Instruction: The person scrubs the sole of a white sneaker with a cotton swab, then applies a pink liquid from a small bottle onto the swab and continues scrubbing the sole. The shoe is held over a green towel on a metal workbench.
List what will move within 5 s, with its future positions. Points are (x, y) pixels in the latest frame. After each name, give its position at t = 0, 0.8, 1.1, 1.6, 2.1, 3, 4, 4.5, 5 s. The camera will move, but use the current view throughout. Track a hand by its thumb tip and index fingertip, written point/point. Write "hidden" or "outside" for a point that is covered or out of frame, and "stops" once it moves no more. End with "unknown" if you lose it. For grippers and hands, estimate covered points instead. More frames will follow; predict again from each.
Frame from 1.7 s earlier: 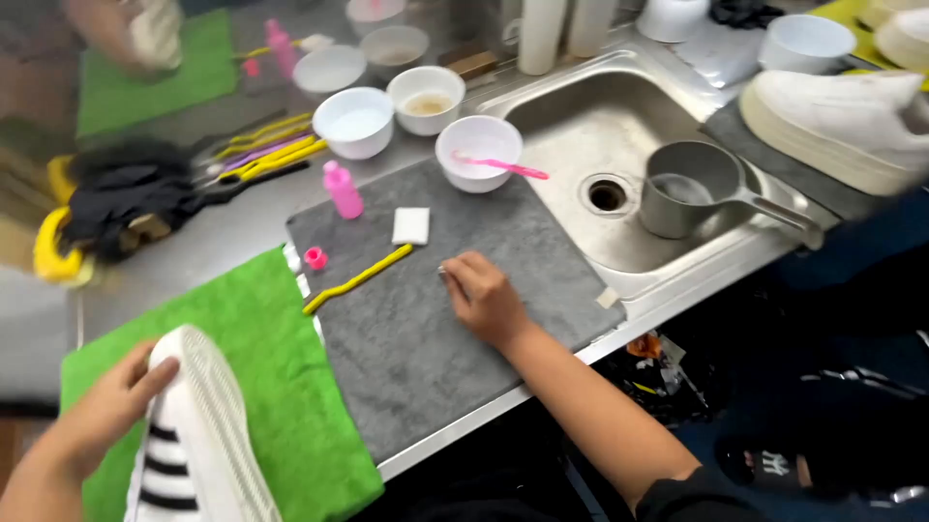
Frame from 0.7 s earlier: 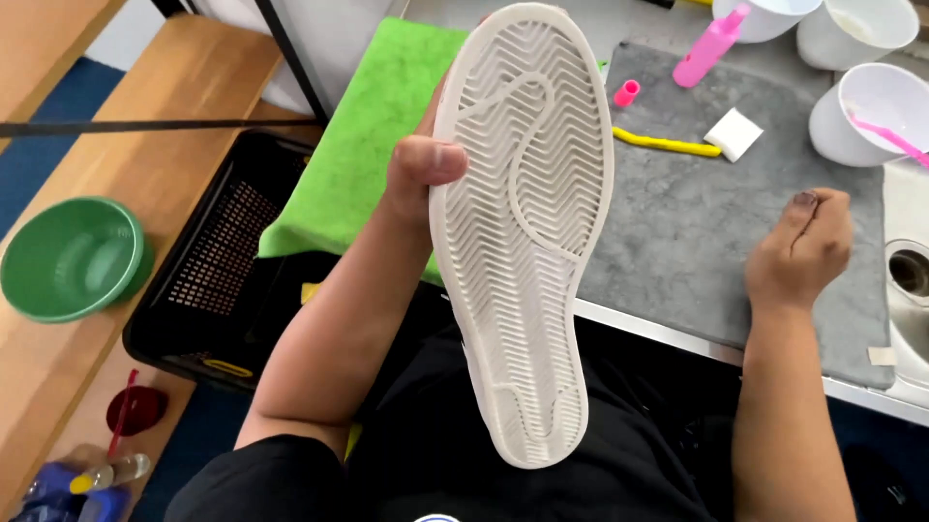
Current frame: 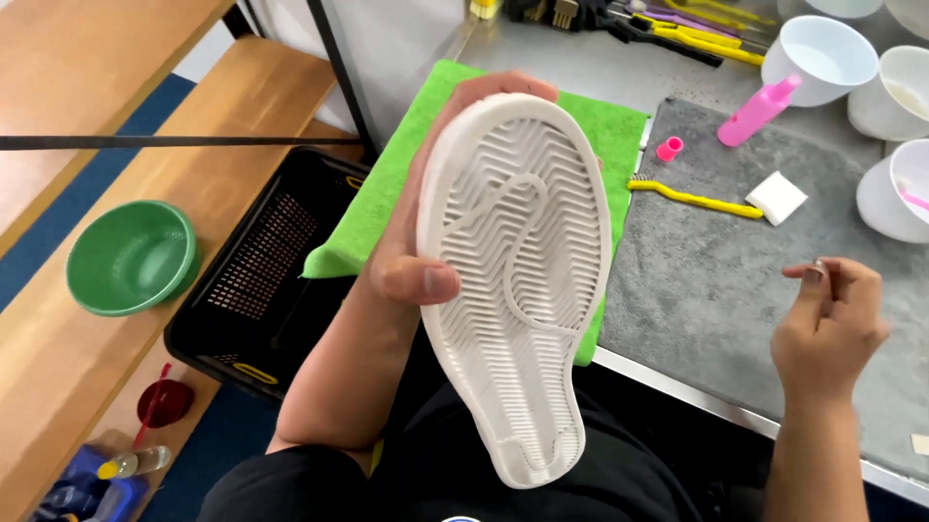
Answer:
white sneaker with black stripes: (515, 283) (541, 323) (531, 331) (546, 339) (556, 339) (563, 349) (458, 329) (435, 344) (457, 349)
cotton swab: (817, 268) (588, 351) (567, 360) (577, 351) (598, 364) (576, 379) (534, 346) (472, 341) (499, 361)
left hand: (462, 277)/(542, 94) (530, 298)/(560, 141) (541, 309)/(548, 148) (572, 304)/(570, 161) (583, 324)/(580, 161) (590, 324)/(595, 166) (392, 283)/(432, 144) (383, 318)/(400, 160) (448, 320)/(421, 171)
right hand: (825, 271)/(824, 266) (604, 356)/(599, 345) (579, 368)/(581, 351) (601, 355)/(594, 353) (611, 372)/(614, 366) (611, 386)/(590, 371) (552, 357)/(545, 349) (487, 353)/(482, 334) (533, 354)/(517, 357)

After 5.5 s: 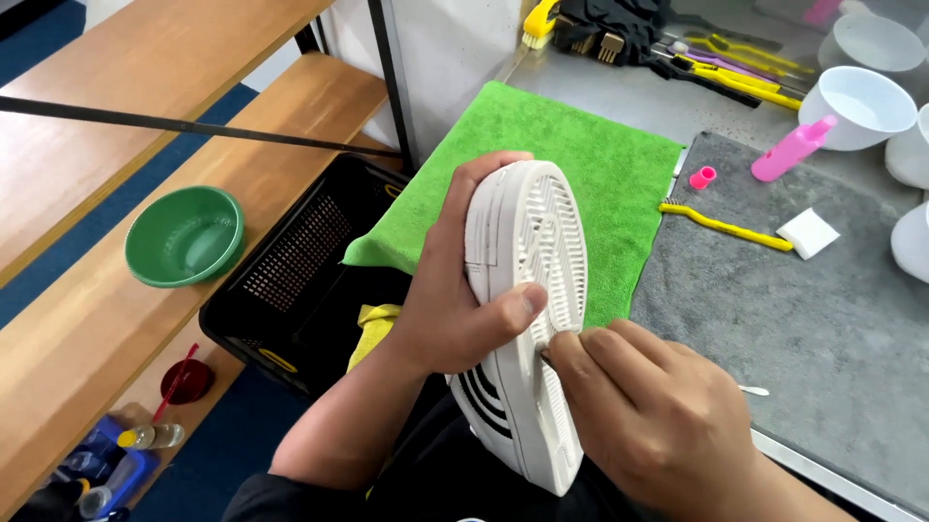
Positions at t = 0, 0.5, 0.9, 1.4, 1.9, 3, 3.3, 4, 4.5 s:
white sneaker with black stripes: (523, 322) (517, 318) (515, 316) (497, 307) (502, 313) (513, 308) (501, 308) (504, 320) (522, 299)
cotton swab: (544, 351) (540, 337) (536, 332) (534, 329) (527, 324) (568, 338) (560, 340) (537, 329) (548, 309)
left hand: (538, 288)/(520, 163) (524, 276)/(509, 162) (508, 272)/(506, 159) (457, 268)/(479, 148) (488, 268)/(490, 152) (473, 260)/(503, 150) (448, 257)/(484, 145) (466, 260)/(496, 152) (511, 247)/(505, 145)
right hand: (580, 344)/(565, 358) (577, 337)/(562, 347) (574, 330)/(551, 338) (554, 334)/(549, 327) (543, 321)/(548, 325) (585, 345)/(579, 338) (578, 345)/(570, 341) (555, 342)/(547, 324) (575, 308)/(562, 321)

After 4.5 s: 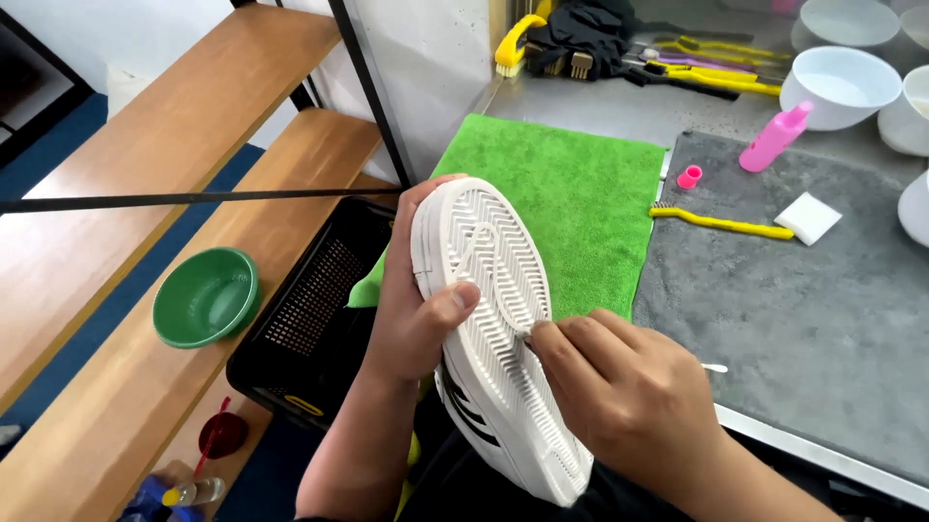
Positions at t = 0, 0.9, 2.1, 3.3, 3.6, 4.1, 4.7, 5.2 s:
white sneaker with black stripes: (493, 334) (490, 329) (519, 329) (483, 342) (461, 336) (468, 329) (476, 317) (532, 353)
cotton swab: (525, 338) (595, 320) (544, 351) (626, 335) (652, 343) (635, 342) (621, 346) (665, 360)
left hand: (472, 287)/(462, 189) (435, 251)/(477, 201) (483, 282)/(492, 185) (412, 294)/(457, 187) (390, 295)/(436, 188) (397, 281)/(427, 216) (417, 263)/(457, 196) (485, 285)/(529, 163)
right hand: (551, 334)/(542, 348) (607, 330)/(598, 325) (564, 347)/(556, 353) (654, 348)/(627, 340) (655, 341)/(653, 338) (644, 340)/(635, 337) (626, 348)/(623, 345) (669, 366)/(664, 361)

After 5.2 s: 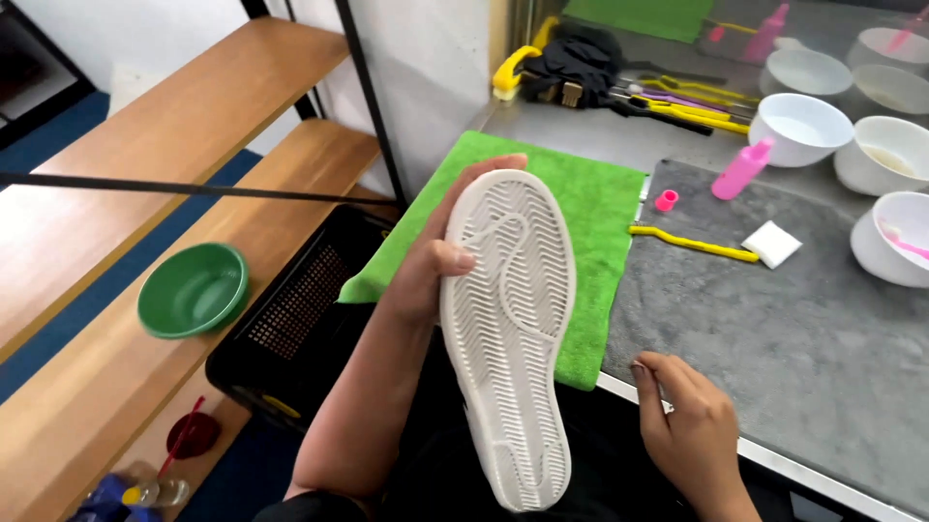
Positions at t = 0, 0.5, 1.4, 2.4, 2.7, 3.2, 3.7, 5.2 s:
white sneaker with black stripes: (511, 334) (501, 340) (508, 338) (494, 337) (492, 338) (505, 337) (505, 332) (511, 333)
cotton swab: (637, 364) (648, 371) (539, 344) (512, 338) (512, 337) (522, 332) (531, 337) (537, 323)
left hand: (471, 265)/(517, 163) (451, 245)/(511, 182) (502, 255)/(516, 188) (509, 255)/(510, 194) (510, 253)/(516, 197) (502, 250)/(516, 195) (476, 261)/(511, 194) (530, 254)/(533, 196)
right hand: (640, 370)/(636, 366) (639, 371)/(647, 380) (550, 358)/(550, 338) (538, 335)/(530, 348) (525, 340)/(525, 344) (559, 336)/(542, 341) (540, 334)/(539, 328) (561, 319)/(559, 324)

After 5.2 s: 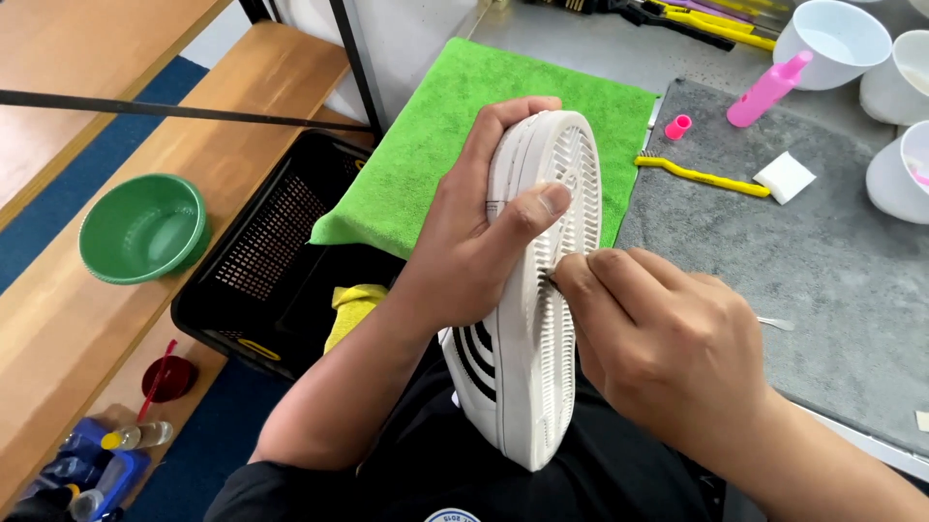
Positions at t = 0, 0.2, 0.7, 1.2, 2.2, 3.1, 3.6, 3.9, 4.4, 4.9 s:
white sneaker with black stripes: (525, 290) (532, 291) (522, 284) (510, 289) (500, 286) (475, 295) (501, 293) (509, 295) (517, 298) (521, 306)
cotton swab: (552, 276) (543, 277) (593, 279) (598, 288) (567, 308) (576, 324) (606, 338) (564, 353) (508, 299) (521, 293)
left hand: (555, 193)/(556, 116) (557, 188)/(559, 112) (489, 206)/(525, 102) (456, 199)/(517, 101) (443, 188)/(503, 101) (389, 184)/(468, 104) (442, 225)/(522, 121) (472, 217)/(525, 112) (508, 205)/(532, 116) (543, 195)/(559, 120)
right hand: (582, 271)/(577, 276) (585, 273)/(563, 278) (619, 284)/(609, 281) (610, 288)/(611, 291) (591, 311)/(573, 294) (583, 325)/(585, 314) (609, 340)/(626, 325) (587, 359)/(575, 350) (545, 289)/(529, 283) (569, 278)/(559, 305)

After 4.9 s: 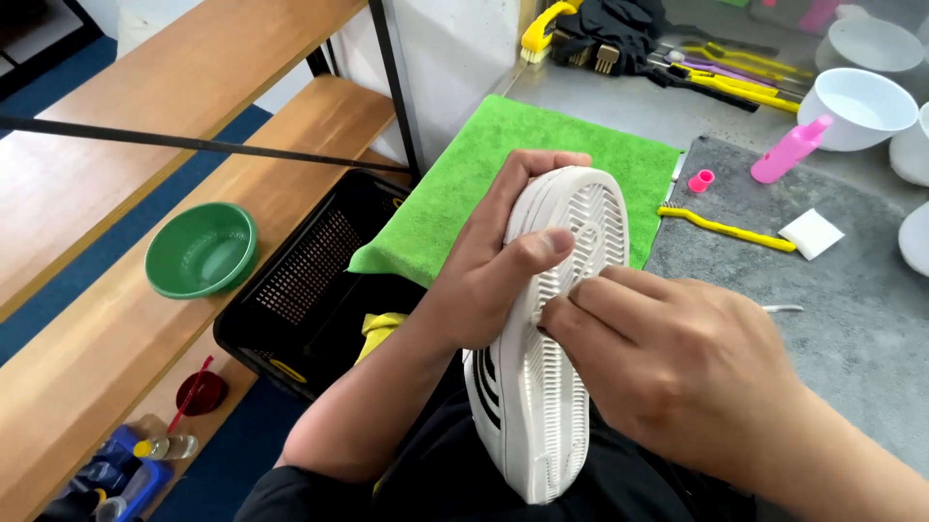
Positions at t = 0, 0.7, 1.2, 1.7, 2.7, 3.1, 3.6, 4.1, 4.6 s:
white sneaker with black stripes: (540, 334) (556, 325) (555, 332) (553, 333) (575, 326) (564, 336) (566, 332) (561, 341) (543, 336)
cotton swab: (540, 322) (674, 290) (597, 278) (598, 261) (625, 271) (702, 297) (652, 305) (619, 311) (625, 322)
left hand: (563, 235)/(580, 173) (533, 252)/(582, 170) (552, 238)/(575, 176) (573, 230)/(586, 180) (567, 236)/(598, 179) (526, 265)/(589, 198) (538, 262)/(584, 191) (533, 272)/(576, 197) (507, 254)/(568, 192)
right hand: (585, 310)/(575, 335) (696, 291)/(690, 295) (619, 282)/(607, 271) (627, 260)/(619, 262) (642, 275)/(636, 276) (719, 299)/(715, 302) (672, 314)/(669, 304) (638, 322)/(636, 306) (649, 329)/(644, 323)

